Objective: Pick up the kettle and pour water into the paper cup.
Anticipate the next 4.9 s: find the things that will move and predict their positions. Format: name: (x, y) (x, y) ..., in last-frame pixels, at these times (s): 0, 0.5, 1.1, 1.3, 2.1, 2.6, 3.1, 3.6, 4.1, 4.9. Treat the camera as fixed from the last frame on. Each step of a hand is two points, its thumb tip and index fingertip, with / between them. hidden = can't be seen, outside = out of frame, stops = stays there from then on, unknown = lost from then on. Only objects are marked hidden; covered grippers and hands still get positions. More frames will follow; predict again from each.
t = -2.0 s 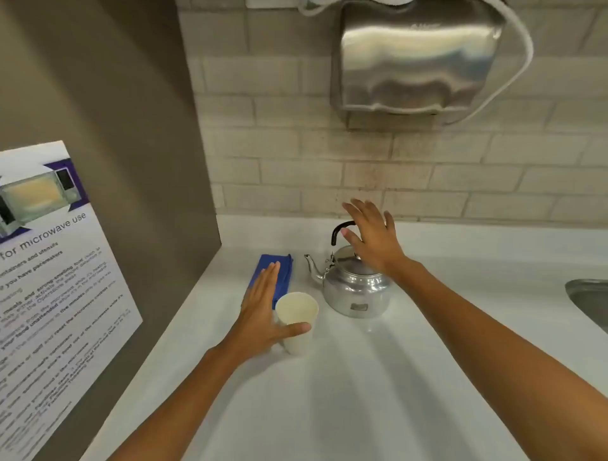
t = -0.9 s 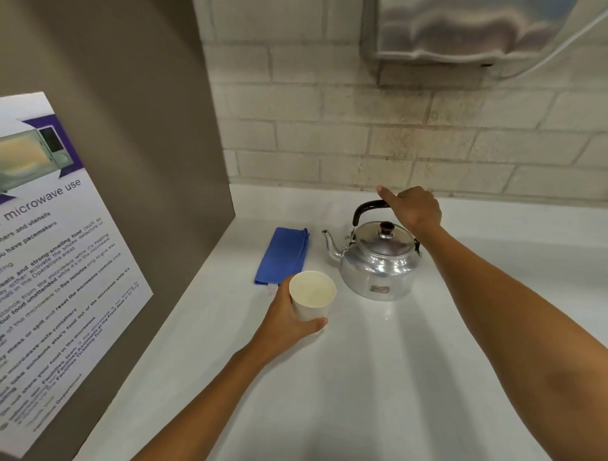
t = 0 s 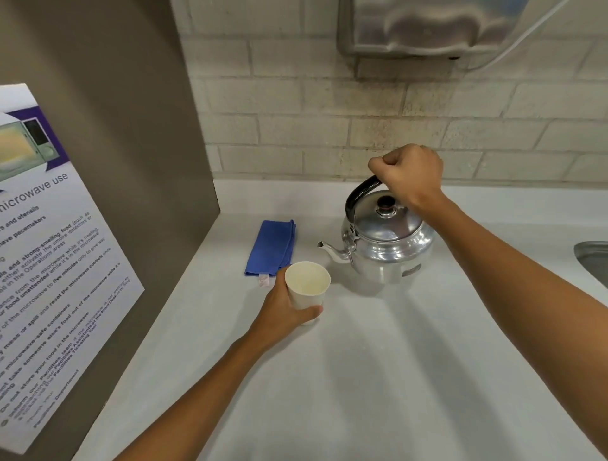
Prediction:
silver kettle with black handle: (388, 240) (391, 232) (387, 227) (386, 226) (390, 221) (388, 222) (390, 222) (389, 220) (389, 220) (387, 224)
right hand: (380, 163)/(399, 180) (376, 156)/(398, 174) (365, 160)/(387, 172) (361, 162)/(385, 171) (361, 157)/(384, 164) (359, 160)/(376, 170) (360, 159)/(378, 169) (359, 158)/(380, 165) (357, 159)/(375, 168) (354, 162)/(374, 172)

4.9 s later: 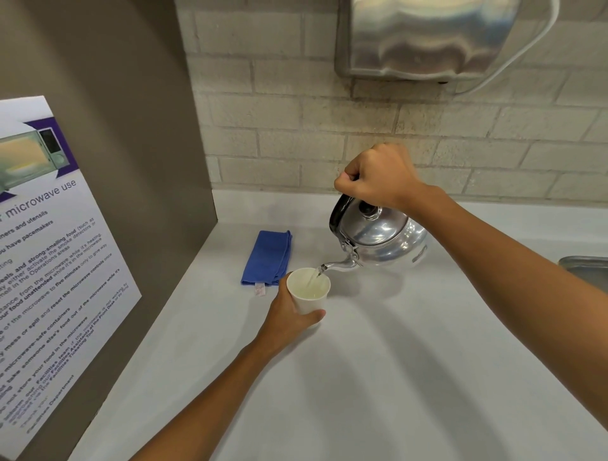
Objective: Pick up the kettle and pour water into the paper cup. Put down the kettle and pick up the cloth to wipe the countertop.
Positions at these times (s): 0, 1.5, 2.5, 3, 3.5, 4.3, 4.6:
silver kettle with black handle: (380, 235) (363, 247) (363, 254) stops
blue cloth: (268, 258) (268, 258) (268, 258) (268, 258) (270, 255) (280, 273) (278, 277)
left hand: (326, 310)/(299, 273) (321, 316)/(304, 279) (319, 315)/(301, 280) (279, 306)/(275, 271) (278, 259)/(278, 240) (277, 292)/(285, 273) (290, 277)/(293, 256)
right hand: (350, 176)/(368, 185) (378, 181)/(386, 197) (374, 192)/(375, 209) (353, 215)/(348, 206) (346, 304)/(338, 296) (339, 308)/(337, 302) (339, 309)/(337, 300)

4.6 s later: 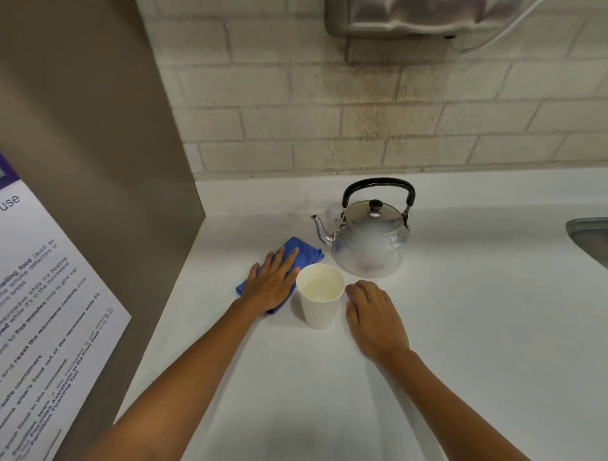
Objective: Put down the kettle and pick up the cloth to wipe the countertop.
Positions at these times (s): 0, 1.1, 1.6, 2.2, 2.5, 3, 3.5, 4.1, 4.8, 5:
blue cloth: (281, 273) (261, 289) (250, 318) (276, 382) (280, 402) (351, 385) (374, 381) (388, 333) (380, 372) (414, 355)
left hand: (295, 272)/(295, 249) (280, 291)/(279, 268) (270, 316)/(265, 288) (293, 379)/(285, 341) (304, 394)/(286, 360) (375, 383)/(364, 350) (290, 342)/(274, 314) stops
right hand: (352, 302)/(349, 292) (353, 302)/(349, 292) (354, 303)/(351, 296) (354, 303)/(351, 292) (353, 303)/(351, 291) (377, 312)/(369, 293) (344, 373)/(361, 330) (374, 331)/(361, 302) (357, 365)/(354, 327) (405, 348)/(388, 314)

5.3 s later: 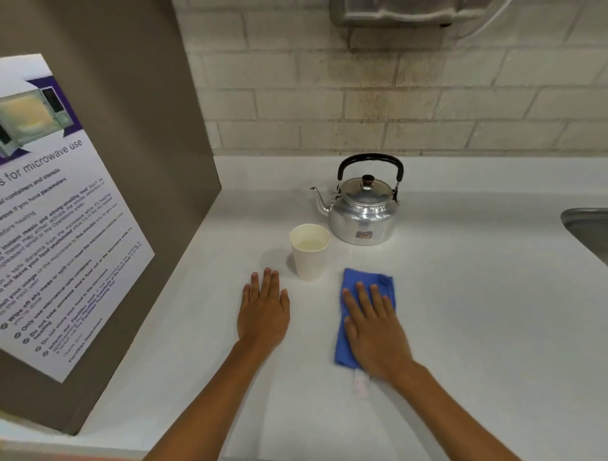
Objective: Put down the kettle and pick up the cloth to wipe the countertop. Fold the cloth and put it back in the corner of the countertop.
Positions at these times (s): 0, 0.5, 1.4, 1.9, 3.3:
blue cloth: (366, 317) (350, 340) (286, 346) (250, 298) (258, 214)
left hand: (283, 290)/(272, 267) (281, 288)/(271, 267) (293, 293)/(280, 300) (258, 236)/(255, 243) (266, 187)/(269, 177)
right hand: (346, 318)/(348, 301) (335, 325)/(335, 314) (271, 345)/(279, 303) (257, 324)/(261, 304) (251, 228)/(265, 212)

